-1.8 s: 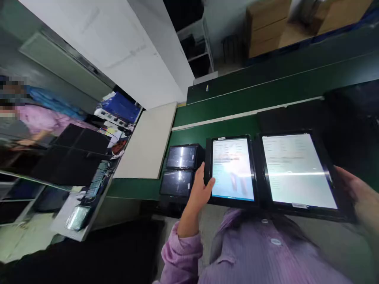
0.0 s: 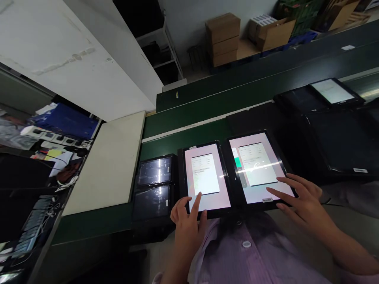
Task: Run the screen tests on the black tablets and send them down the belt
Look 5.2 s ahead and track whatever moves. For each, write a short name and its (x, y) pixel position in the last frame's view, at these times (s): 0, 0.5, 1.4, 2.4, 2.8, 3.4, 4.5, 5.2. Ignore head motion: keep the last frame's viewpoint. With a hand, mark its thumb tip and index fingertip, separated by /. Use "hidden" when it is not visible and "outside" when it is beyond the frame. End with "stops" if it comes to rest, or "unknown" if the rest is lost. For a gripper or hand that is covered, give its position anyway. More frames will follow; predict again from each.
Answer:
left hand: (197, 209)/(200, 194) (223, 203)/(223, 190) (194, 212)/(200, 201) (213, 218)/(216, 208) (190, 222)/(196, 213) (180, 201)/(180, 187) (185, 182)/(181, 172) (182, 182)/(178, 174)
right hand: (277, 201)/(265, 190) (287, 181)/(278, 176) (283, 182)/(279, 162) (282, 187)/(276, 175) (285, 186)/(275, 169) (281, 187)/(274, 177) (275, 173)/(268, 162) (274, 164)/(266, 157)

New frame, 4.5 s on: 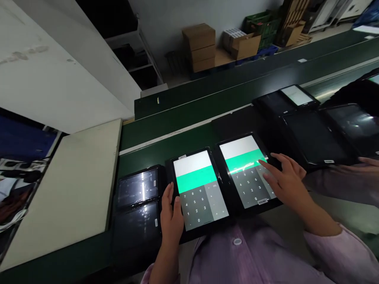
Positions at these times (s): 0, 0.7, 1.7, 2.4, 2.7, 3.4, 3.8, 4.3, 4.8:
left hand: (176, 195)/(170, 185) (172, 196)/(167, 187) (172, 196)/(168, 186) (172, 195)/(168, 186) (172, 195)/(169, 186) (184, 199)/(178, 187) (186, 199)/(181, 186) stops
right hand: (265, 173)/(257, 163) (263, 164)/(255, 158) (256, 174)/(244, 170) (262, 162)/(252, 159) (269, 164)/(256, 158) (216, 183)/(214, 177) (222, 182)/(218, 175) (197, 208)/(193, 196) (216, 184)/(213, 174)

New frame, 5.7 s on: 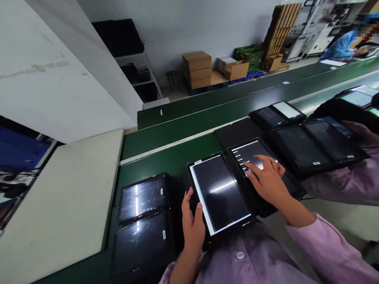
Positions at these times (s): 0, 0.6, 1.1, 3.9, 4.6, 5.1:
left hand: (196, 203)/(191, 191) (192, 186)/(191, 174) (194, 186)/(191, 175) (179, 191)/(179, 186) (180, 203)/(178, 193) (182, 202)/(181, 192)
right hand: (249, 169)/(243, 165) (247, 158)/(241, 157) (265, 165)/(253, 160) (246, 199)/(240, 188) (263, 169)/(256, 171) (249, 191)/(243, 185)

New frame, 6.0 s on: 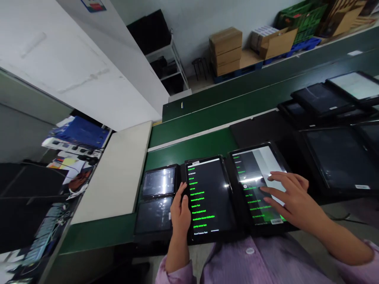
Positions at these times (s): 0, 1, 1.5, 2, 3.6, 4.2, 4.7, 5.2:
left hand: (183, 195)/(185, 184) (183, 196)/(186, 185) (183, 196)/(186, 186) (183, 196)/(186, 186) (186, 195)/(191, 185) (206, 202)/(206, 190) (199, 197)/(196, 183) (197, 188)/(198, 176)
right hand: (268, 194)/(262, 191) (263, 185)/(261, 184) (255, 174)/(248, 166) (274, 183)/(260, 179) (256, 208)/(248, 195) (298, 192)/(295, 190) (294, 193)/(290, 191) (292, 197)/(289, 197)

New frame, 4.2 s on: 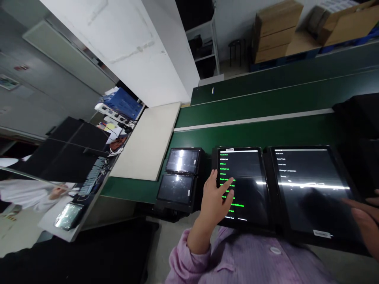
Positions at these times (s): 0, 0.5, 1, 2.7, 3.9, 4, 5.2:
left hand: (229, 190)/(231, 179) (222, 183)/(221, 170) (222, 174)/(224, 163) (216, 167)/(221, 158) (217, 176)/(217, 165) (217, 174)/(219, 163) (211, 169)/(209, 159)
right hand: (354, 210)/(347, 206) (345, 210)/(338, 206) (344, 213)/(337, 211) unknown

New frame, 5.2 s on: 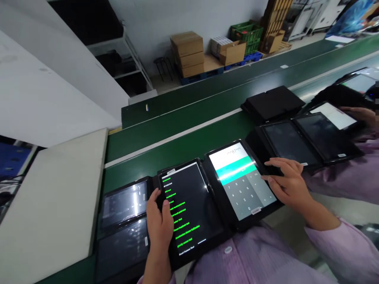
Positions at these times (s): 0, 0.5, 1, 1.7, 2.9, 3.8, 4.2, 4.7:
right hand: (270, 175)/(261, 179) (280, 195)/(266, 192) (268, 183)/(256, 173) (260, 172)/(250, 165) (266, 176)/(253, 174) (260, 168)/(247, 163) (252, 169)/(240, 167) (263, 170)/(250, 166)

